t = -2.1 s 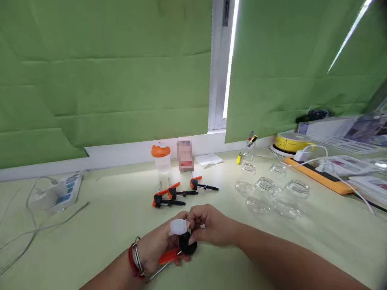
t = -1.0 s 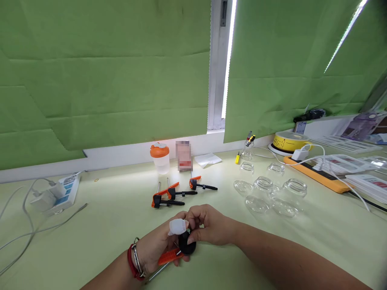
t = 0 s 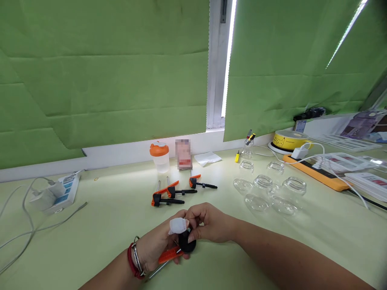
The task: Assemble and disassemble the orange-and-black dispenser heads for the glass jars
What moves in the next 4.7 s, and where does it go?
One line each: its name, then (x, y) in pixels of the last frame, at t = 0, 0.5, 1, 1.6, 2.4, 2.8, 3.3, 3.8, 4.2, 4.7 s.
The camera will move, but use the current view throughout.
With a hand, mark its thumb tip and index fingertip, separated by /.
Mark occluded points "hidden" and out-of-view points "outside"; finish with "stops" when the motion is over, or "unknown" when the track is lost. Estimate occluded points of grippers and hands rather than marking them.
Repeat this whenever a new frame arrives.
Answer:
left hand: (189, 222)/(195, 225) (190, 224)/(195, 225) (188, 221)/(195, 225) (188, 220)/(196, 222) (188, 221)/(195, 225) (191, 224)/(194, 229) (190, 229)/(196, 224) (193, 228)/(196, 229) (192, 229)/(196, 222) (193, 231)/(196, 225)
right hand: (190, 246)/(194, 230) (191, 246)/(193, 230) (191, 245)/(192, 230) (191, 245)/(188, 231) (190, 244)/(187, 233) (190, 243)/(187, 235) (192, 247)/(188, 237) stops

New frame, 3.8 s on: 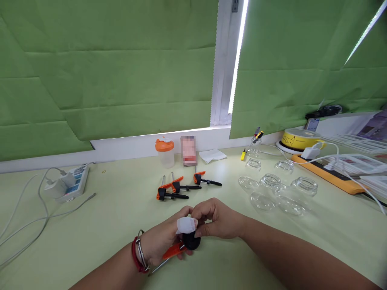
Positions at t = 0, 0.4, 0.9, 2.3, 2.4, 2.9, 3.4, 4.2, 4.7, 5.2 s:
orange-and-black dispenser head: (187, 242) (187, 242) (188, 243) (189, 223) stops
left hand: (198, 222)/(200, 223) (196, 223)/(201, 216) (197, 225)/(200, 220) (205, 247)/(197, 203) (204, 246)/(197, 204) (205, 246)/(196, 203) (206, 246)/(198, 203) (207, 253)/(196, 200) stops
right hand: (197, 240)/(191, 231) (197, 240)/(192, 232) (197, 238)/(191, 232) (198, 232)/(197, 227) (198, 232)/(198, 227) (198, 232)/(198, 227) (197, 231)/(192, 221) (197, 232)/(196, 232) (197, 232)/(192, 226) (197, 232)/(192, 223)

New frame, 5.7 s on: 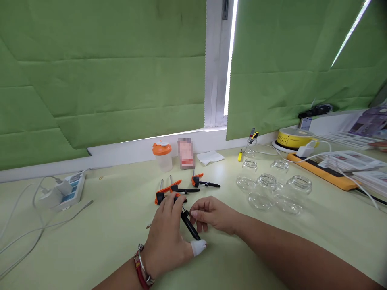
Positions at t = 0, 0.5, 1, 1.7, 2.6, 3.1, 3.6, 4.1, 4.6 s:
orange-and-black dispenser head: (186, 220) (196, 178) (199, 184) (192, 188) (186, 201) (188, 207) (191, 214) stops
orange-and-black dispenser head: (160, 197) (160, 197) (163, 198) (169, 201) (171, 216) (167, 220) (157, 230) stops
orange-and-black dispenser head: (177, 188) (177, 188) (177, 188) (176, 191) (177, 204) (174, 204) stops
orange-and-black dispenser head: (198, 181) (198, 181) (198, 181) (202, 182) (199, 192) stops
left hand: (200, 241)/(187, 197) (180, 207)/(175, 183) (165, 198)/(159, 180) (176, 203)/(176, 185) (178, 216)/(178, 193) (173, 219)/(163, 188) (155, 244)/(143, 219) (157, 253)/(145, 225) (229, 281)/(212, 230)
right hand: (191, 215)/(192, 221) (209, 185)/(205, 186) (223, 184)/(220, 184) (198, 195)/(195, 186) (197, 213)/(187, 196) (196, 216)/(194, 189) (227, 244)/(223, 206) (244, 244)/(234, 218) (260, 202)/(279, 182)

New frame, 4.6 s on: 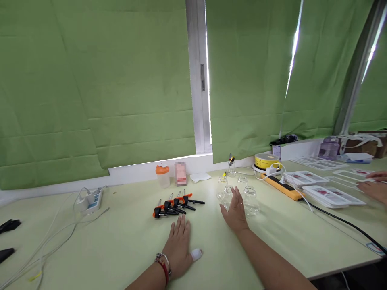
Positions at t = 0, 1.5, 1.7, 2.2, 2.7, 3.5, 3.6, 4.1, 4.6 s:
orange-and-black dispenser head: (187, 199) (178, 202) (169, 212) (162, 215) (162, 214) (173, 220) stops
clear glass jar: (229, 200) (218, 204) (212, 207) (203, 205) (204, 205) (193, 219) stops
left hand: (197, 250)/(191, 222) (180, 206)/(179, 197) (173, 216)/(169, 206) (168, 218)/(162, 210) (168, 217)/(161, 211) (179, 227)/(173, 217) stops
right hand: (223, 203)/(231, 188) (218, 215)/(222, 198) (212, 221)/(215, 201) (208, 210)/(206, 204) (212, 204)/(211, 199) (203, 207)/(200, 207) (201, 208)/(198, 208) stops

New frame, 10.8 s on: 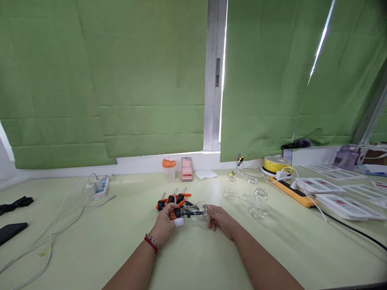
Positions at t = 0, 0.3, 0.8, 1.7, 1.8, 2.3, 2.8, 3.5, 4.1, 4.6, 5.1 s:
right hand: (207, 207)/(201, 210) (207, 209)/(202, 206) (207, 210)/(203, 204) (207, 214)/(203, 201) (207, 213)/(203, 204) (207, 213)/(203, 204) (207, 213)/(203, 206) (207, 208)/(202, 208) (207, 213)/(203, 202) stops

